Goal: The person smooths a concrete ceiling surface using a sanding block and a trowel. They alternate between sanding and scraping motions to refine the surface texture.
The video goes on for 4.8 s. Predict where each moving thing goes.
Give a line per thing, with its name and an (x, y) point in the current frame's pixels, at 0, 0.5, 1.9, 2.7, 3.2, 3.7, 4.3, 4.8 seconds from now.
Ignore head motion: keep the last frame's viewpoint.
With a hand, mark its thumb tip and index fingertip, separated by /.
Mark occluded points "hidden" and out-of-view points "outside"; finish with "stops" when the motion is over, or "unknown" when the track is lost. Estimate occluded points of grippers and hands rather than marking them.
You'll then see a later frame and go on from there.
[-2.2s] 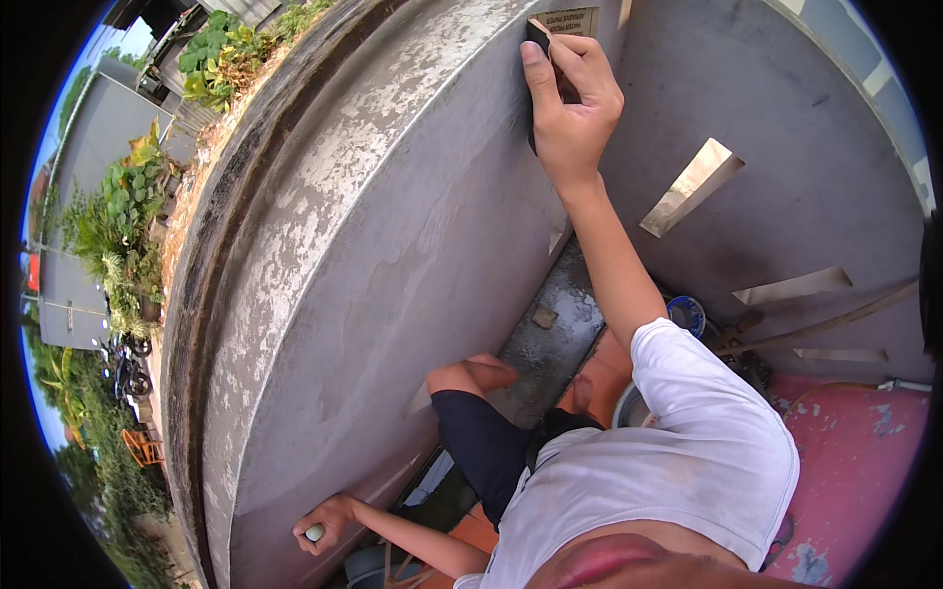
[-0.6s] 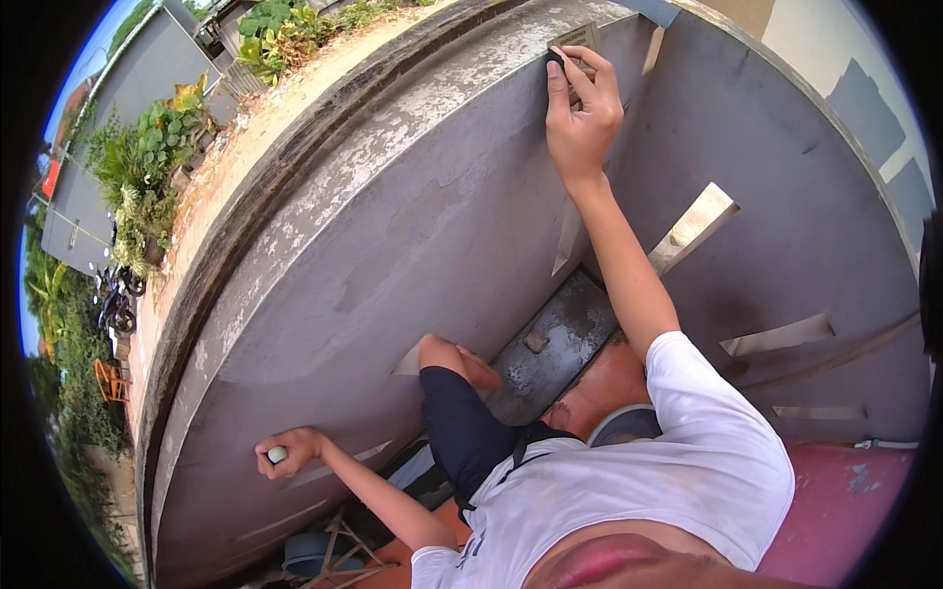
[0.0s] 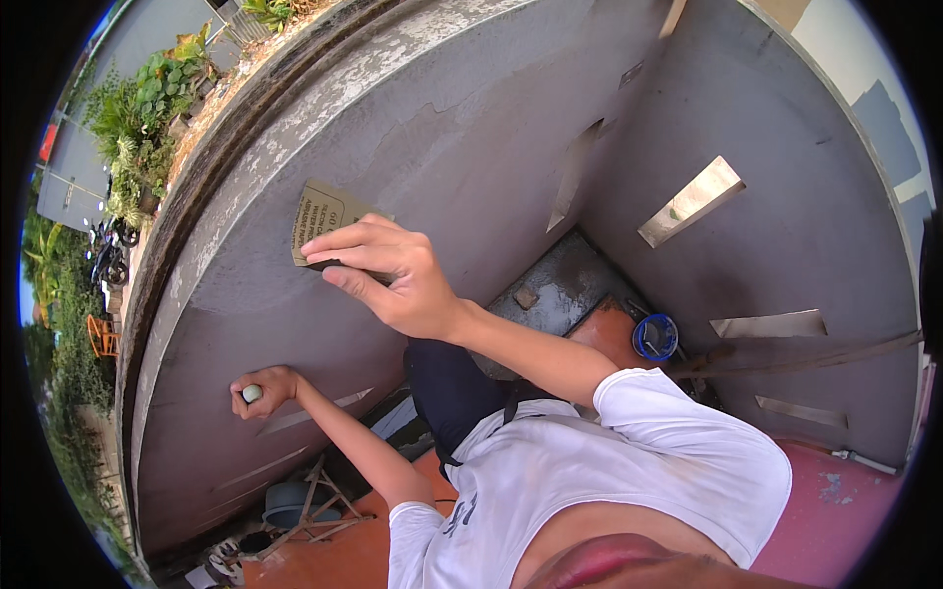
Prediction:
dark sandpaper sheet with printed tan back: (339, 233) (514, 321) (525, 297) (541, 341) (533, 337) (580, 58) (580, 24) (584, 21)
putty knife with pale green handle: (252, 393) (258, 389) (459, 345) (489, 360) (483, 363) (286, 400) (226, 408) (227, 409)
left hand: (233, 376)/(238, 383) (246, 372)/(245, 375) (494, 316)/(488, 310) (536, 332)/(503, 301) (519, 338)/(505, 323) (242, 386)/(241, 376) (207, 399)/(205, 398) (205, 403)/(204, 402)
right hand: (338, 267)/(326, 247) (528, 277)/(506, 285) (503, 340)/(506, 314) (551, 341)/(505, 286) (522, 358)/(501, 322) (538, 68)/(553, 36) (537, 28)/(552, 1) (543, 25)/(553, 1)

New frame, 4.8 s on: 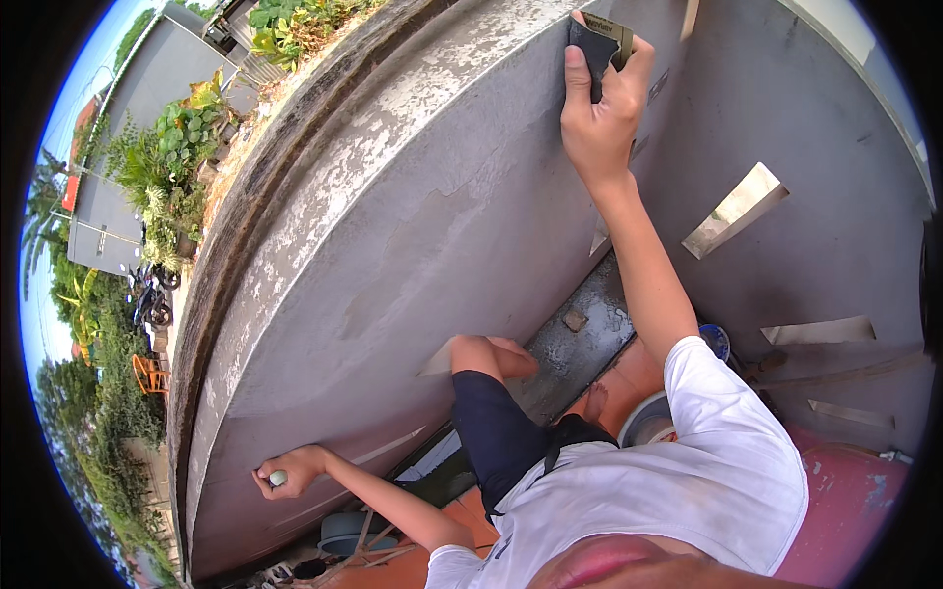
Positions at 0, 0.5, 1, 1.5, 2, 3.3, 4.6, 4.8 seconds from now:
dark sandpaper sheet with printed tan back: (597, 47) (594, 62) (597, 64) (612, 40) (606, 48) (443, 174) (408, 213) (423, 195)
putty knife with pale green handle: (277, 479) (272, 482) (273, 485) (276, 485) (273, 480) (285, 468) (289, 465) (290, 462)
left hand: (254, 475)/(253, 473) (252, 474)/(249, 475) (252, 476)/(250, 477) (253, 475)/(252, 475) (251, 472)/(251, 473) (263, 462)/(262, 464) (267, 457)/(266, 460) (268, 453)/(267, 458)
right hand: (549, 60)/(555, 27) (544, 59)/(553, 23) (559, 49)/(568, 21) (561, 53)/(567, 19) (539, 74)/(553, 28) (398, 203)/(392, 153) (404, 212)/(372, 185) (388, 221)/(363, 186)

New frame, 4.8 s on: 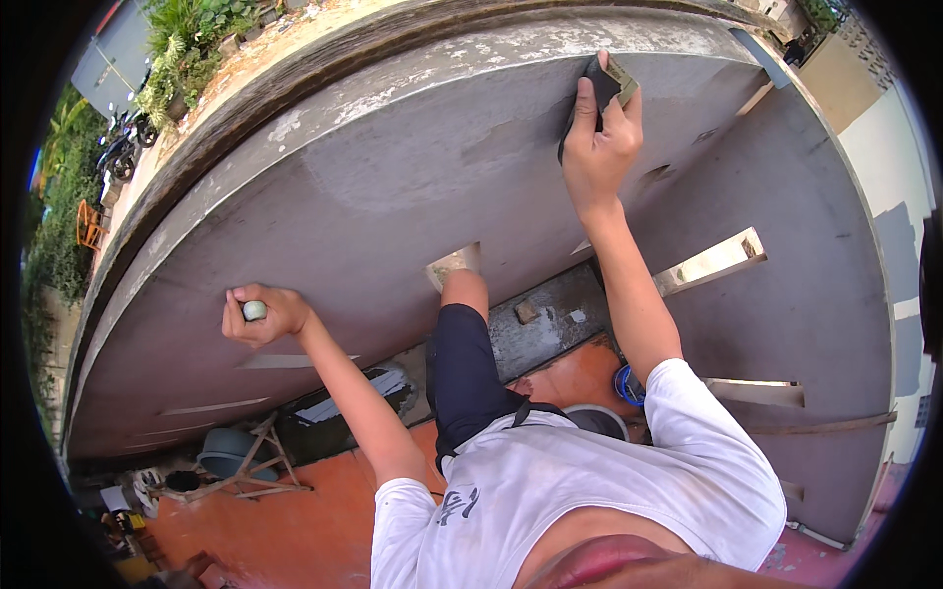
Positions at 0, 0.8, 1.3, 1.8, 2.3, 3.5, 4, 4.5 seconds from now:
dark sandpaper sheet with printed tan back: (604, 88) (317, 205) (445, 98) (417, 157) (405, 177) (395, 185) (401, 179) (488, 198)
putty knife with pale green handle: (255, 311) (255, 309) (262, 307) (317, 351) (434, 496) (425, 496) (415, 484) (401, 502)
left hand: (233, 291)/(229, 296) (237, 286)/(232, 292) (246, 277)/(242, 283) (325, 325)/(328, 328) (437, 496)/(439, 490) (428, 496)/(428, 488) (420, 484)/(419, 476) (412, 501)/(409, 492)
right hand: (560, 91)/(567, 58) (354, 201)/(310, 165) (417, 92)/(410, 59) (391, 141)/(384, 115) (378, 154)/(386, 131) (369, 157)/(376, 161) (387, 179)/(379, 182) (494, 165)/(494, 194)

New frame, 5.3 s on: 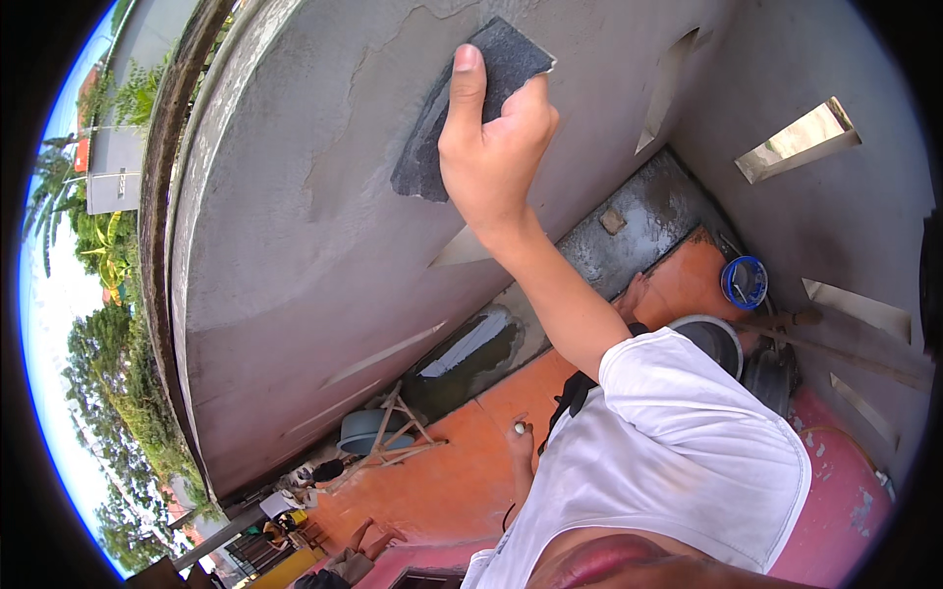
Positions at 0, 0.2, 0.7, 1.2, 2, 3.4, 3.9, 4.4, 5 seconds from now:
dark sandpaper sheet with printed tan back: (469, 103) (455, 119) (523, 13) (341, 204) (618, 173) (641, 362) (632, 331) (669, 45) outside
putty knife with pale green handle: (520, 428) (533, 432) (539, 405) (545, 427) (500, 436) (597, 361) (586, 364) (538, 380) (547, 349)
left hand: (529, 424)/(525, 413) (543, 430)/(542, 418) (549, 403)/(546, 392) (556, 425)/(552, 414) (509, 431)/(508, 424) (636, 350)/(629, 349) (614, 341)/(607, 335) (560, 350)/(567, 351) (569, 321)/(574, 319)
right hand: (437, 80)/(451, 95) (427, 79)/(453, 92) outside (322, 176)/(349, 166) (615, 131)/(641, 137) (652, 355)/(638, 326) (632, 344)/(618, 320) (641, 61)/outside outside

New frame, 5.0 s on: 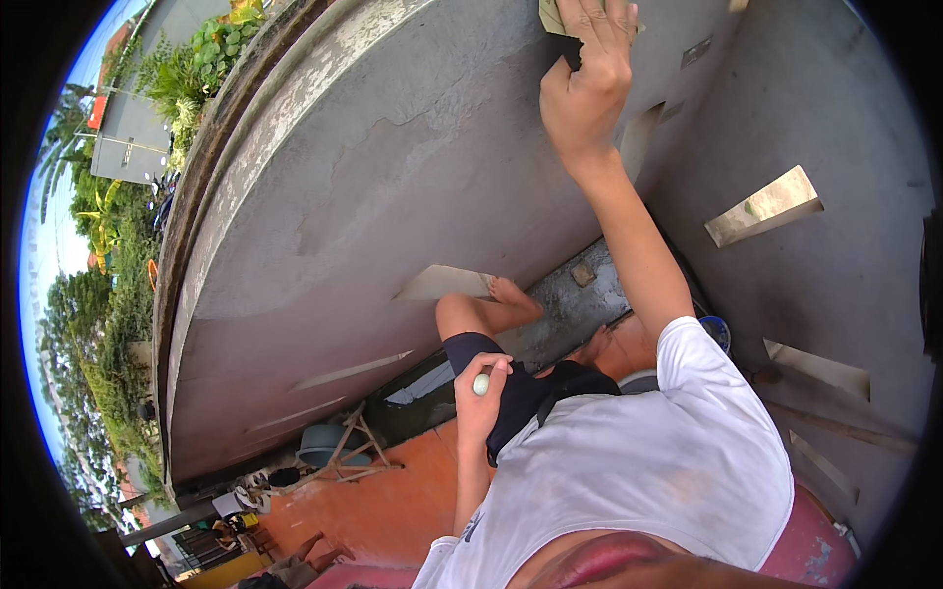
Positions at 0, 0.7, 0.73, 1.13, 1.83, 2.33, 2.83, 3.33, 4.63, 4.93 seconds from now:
dark sandpaper sheet with printed tan back: (567, 29) (568, 248) (560, 262) (553, 211) (210, 283) (185, 324) (184, 316) hidden (189, 303) (189, 303)
putty knife with pale green handle: (482, 383) (514, 373) (519, 365) (500, 310) (310, 339) (285, 331) (271, 327) (421, 380) (595, 409) (590, 429)
left hand: (502, 361)/(509, 360) (535, 353)/(539, 344) (543, 351)/(546, 341) (534, 289)/(530, 319) (212, 285)/(232, 293) (190, 313)/(202, 316) (180, 320)/(193, 324) (363, 367)/(382, 374) (476, 369)/(561, 342) (508, 395)/(565, 365)
right hand: (550, 55)/outside (582, 228)/(580, 204) (571, 258)/(569, 235) (647, 267)/(610, 257) (626, 286)/(615, 276) (663, 275)/(632, 308) (690, 292)/(666, 317) (689, 317)/(659, 333) (598, 435)/(592, 454) (589, 455)/(582, 470)

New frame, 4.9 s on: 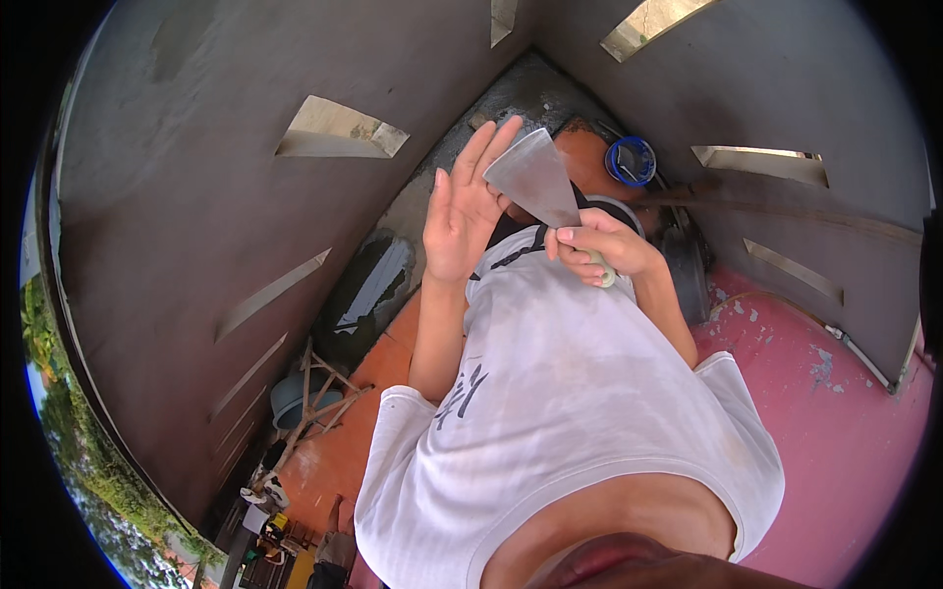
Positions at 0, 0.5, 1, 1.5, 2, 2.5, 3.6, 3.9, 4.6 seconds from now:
putty knife with pale green handle: (548, 202) (577, 150) (645, 13) (660, 2) outside outside outside outside outside
left hand: (433, 167)/(491, 121) (532, 128)/(514, 93) outside outside outside outside outside outside outside
right hand: (560, 233)/(558, 259) (598, 162)/(572, 193) (665, 43)/(661, 38) (672, 13)/(667, 26) outside outside/(678, 7) outside/(668, 5) outside outside

